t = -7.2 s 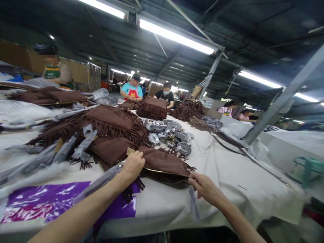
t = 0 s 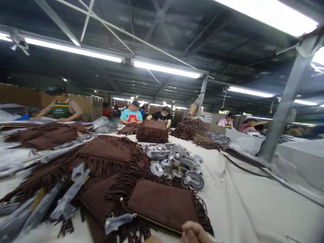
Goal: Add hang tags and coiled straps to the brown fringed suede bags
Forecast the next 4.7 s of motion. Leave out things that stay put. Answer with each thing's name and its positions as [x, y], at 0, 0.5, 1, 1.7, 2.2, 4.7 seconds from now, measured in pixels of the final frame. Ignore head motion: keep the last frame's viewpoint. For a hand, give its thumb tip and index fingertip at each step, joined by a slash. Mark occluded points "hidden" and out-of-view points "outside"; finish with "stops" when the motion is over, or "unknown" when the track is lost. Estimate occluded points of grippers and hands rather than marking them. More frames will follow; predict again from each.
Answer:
brown fringed suede bag: hidden hidden hidden [173, 206] [168, 206] [165, 197]
coiled strap in plastic wrap: [156, 169] [159, 168] [134, 165] [114, 207] stops

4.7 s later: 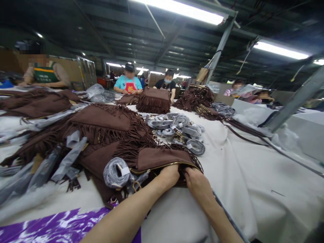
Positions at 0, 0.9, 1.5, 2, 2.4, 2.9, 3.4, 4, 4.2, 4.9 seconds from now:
brown fringed suede bag: [165, 162] [169, 175] [169, 173] [174, 168] [174, 168] [174, 168] [173, 167] [172, 167] [171, 167] [167, 166]
coiled strap in plastic wrap: [117, 173] [117, 173] [119, 178] [162, 189] [166, 195] [165, 197] [166, 197] [168, 199] [169, 203] [163, 203]
right hand: [187, 173]/[184, 174] [178, 179]/[173, 180] [177, 184]/[175, 183] [181, 183]/[181, 190] [180, 184]/[181, 190] [180, 186]/[182, 193] [180, 186]/[183, 193] [179, 184]/[182, 192] [178, 183]/[179, 189] [202, 183]/[192, 177]

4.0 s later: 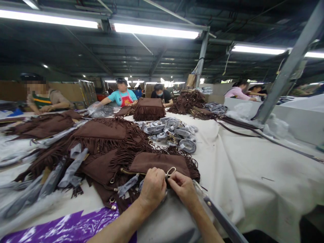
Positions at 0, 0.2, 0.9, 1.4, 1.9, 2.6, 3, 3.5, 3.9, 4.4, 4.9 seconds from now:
brown fringed suede bag: [160, 164] [160, 164] [155, 163] [155, 163] [155, 163] [155, 163] [155, 163] [155, 163] [155, 163] [158, 168] [163, 173]
coiled strap in plastic wrap: [159, 193] [160, 196] [153, 195] [156, 198] [154, 196] [149, 194] [149, 194] [150, 194] [148, 193] [154, 194] [148, 202]
left hand: [161, 178]/[164, 184] [161, 175]/[166, 173] [163, 171]/[162, 173] [170, 175]/[168, 174] [173, 179]/[173, 184] [172, 179]/[171, 184] [171, 179]/[171, 184] [171, 179]/[171, 184] [170, 179]/[171, 184] [146, 176]/[148, 174] [147, 163]/[146, 167]
right hand: [169, 179]/[172, 186] [168, 178]/[170, 184] [184, 173]/[178, 170] [179, 176]/[179, 171] [179, 176]/[182, 173] [176, 177]/[178, 175] [175, 177]/[177, 178] [176, 177]/[178, 178] [174, 177]/[175, 180] [159, 210]/[155, 196] [155, 215]/[149, 204]

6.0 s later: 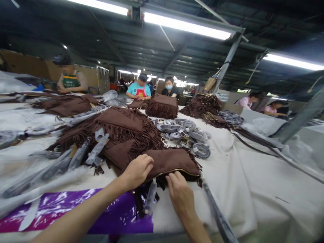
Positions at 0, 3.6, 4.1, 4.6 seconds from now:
brown fringed suede bag: [170, 163] [167, 172] stops
brown hang tag with white string: hidden [127, 190] [201, 213] [212, 229]
left hand: [152, 167]/[154, 168] [150, 151]/[141, 155] [205, 211]/[199, 195] [224, 240]/[208, 234]
right hand: [168, 177]/[165, 177] [173, 184]/[170, 165] [206, 235]/[183, 204] [220, 240]/[195, 234]

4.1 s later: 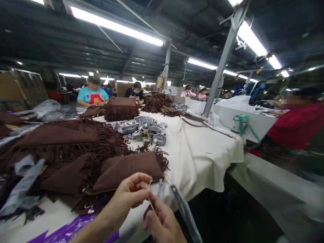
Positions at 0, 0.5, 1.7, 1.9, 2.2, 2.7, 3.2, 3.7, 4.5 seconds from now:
brown hang tag with white string: [150, 196] [162, 203] [159, 201] [160, 208] [169, 212] [158, 203] [156, 200] [154, 198] [156, 194]
left hand: [151, 192]/[151, 181] [167, 206]/[160, 209] [155, 204]/[159, 205] [155, 211]/[159, 212] [160, 212]/[161, 206] [149, 196]/[148, 202] [145, 202]/[149, 206] [146, 202]/[150, 207] [147, 176]/[149, 182]
right hand: [150, 211]/[139, 197] [166, 208]/[154, 216] [156, 219]/[149, 222] [160, 230]/[155, 236] [173, 214]/[170, 215] [164, 201]/[161, 204] [160, 202]/[159, 203] [156, 200]/[155, 202] [163, 190]/[160, 190]

